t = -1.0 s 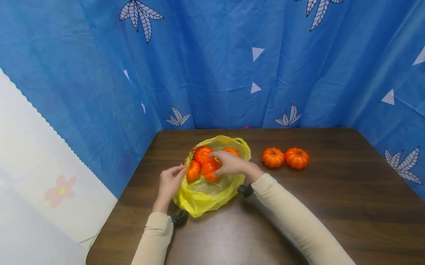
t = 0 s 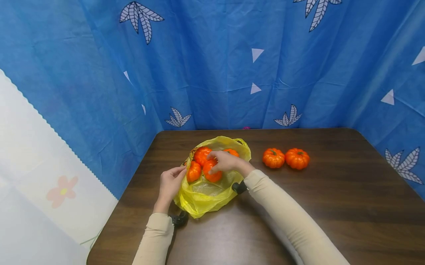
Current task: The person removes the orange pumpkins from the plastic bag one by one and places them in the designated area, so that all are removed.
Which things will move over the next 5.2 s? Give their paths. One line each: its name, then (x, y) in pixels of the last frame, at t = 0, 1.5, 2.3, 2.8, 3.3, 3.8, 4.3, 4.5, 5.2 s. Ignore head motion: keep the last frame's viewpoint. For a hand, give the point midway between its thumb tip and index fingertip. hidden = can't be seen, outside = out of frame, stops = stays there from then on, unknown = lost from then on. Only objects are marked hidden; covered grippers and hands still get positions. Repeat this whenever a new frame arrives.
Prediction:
orange pumpkin with long green stem: (212, 172) (210, 177) (219, 169) (229, 164) (240, 158) (251, 152) (261, 149) (266, 148) (280, 144)
right hand: (207, 168) (208, 172) (223, 166) (233, 160) (243, 154) (255, 149) (267, 146) (272, 145) (287, 142)

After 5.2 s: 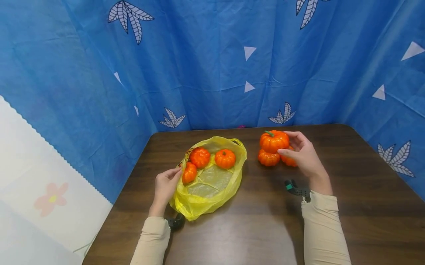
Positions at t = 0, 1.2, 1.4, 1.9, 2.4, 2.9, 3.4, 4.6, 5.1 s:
orange pumpkin with long green stem: (274, 142) (302, 141) (308, 142) (317, 148) (319, 151) (319, 155) (317, 157) stops
right hand: (281, 140) (310, 138) (316, 140) (326, 147) (329, 151) (328, 155) (326, 157) (326, 157) (333, 151)

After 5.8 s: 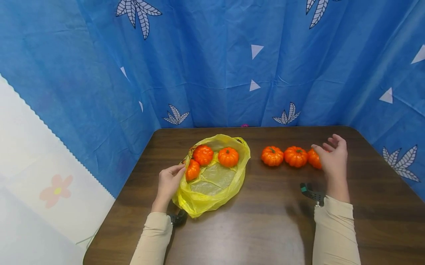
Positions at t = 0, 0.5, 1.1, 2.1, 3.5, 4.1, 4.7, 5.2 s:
right hand: (327, 138) (303, 136) (273, 138) (240, 150) (233, 153) (232, 154) (232, 158) (230, 160)

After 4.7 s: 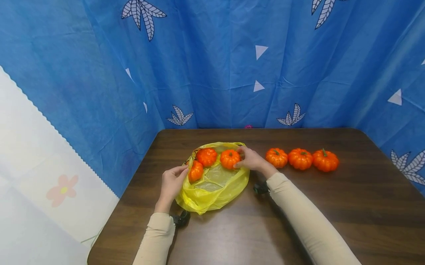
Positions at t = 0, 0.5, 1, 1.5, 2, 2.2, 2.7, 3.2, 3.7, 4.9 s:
small orange pumpkin: (230, 160) (230, 163) (230, 164) (228, 164) (231, 164) (233, 164) (236, 166) (248, 167) (265, 166) (277, 171)
right hand: (235, 159) (233, 162) (234, 163) (233, 164) (236, 164) (238, 164) (241, 166) (253, 166) (271, 165) (284, 171)

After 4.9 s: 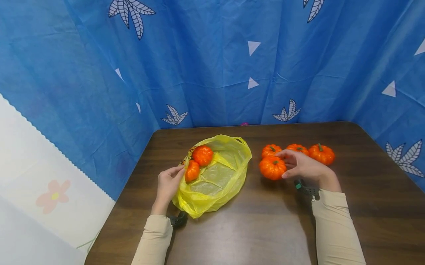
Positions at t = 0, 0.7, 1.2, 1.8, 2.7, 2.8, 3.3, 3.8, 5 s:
small orange pumpkin: (273, 168) (274, 170) (277, 173) stops
right hand: (280, 167) (281, 170) (283, 172) (284, 172) (283, 172) (283, 172) (285, 170) (283, 163) (245, 163)

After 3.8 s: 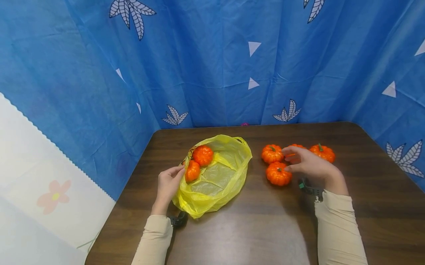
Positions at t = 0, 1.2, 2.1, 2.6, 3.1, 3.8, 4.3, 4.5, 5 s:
right hand: (284, 163) (246, 163) (221, 158) (213, 155) (210, 152) (209, 154) stops

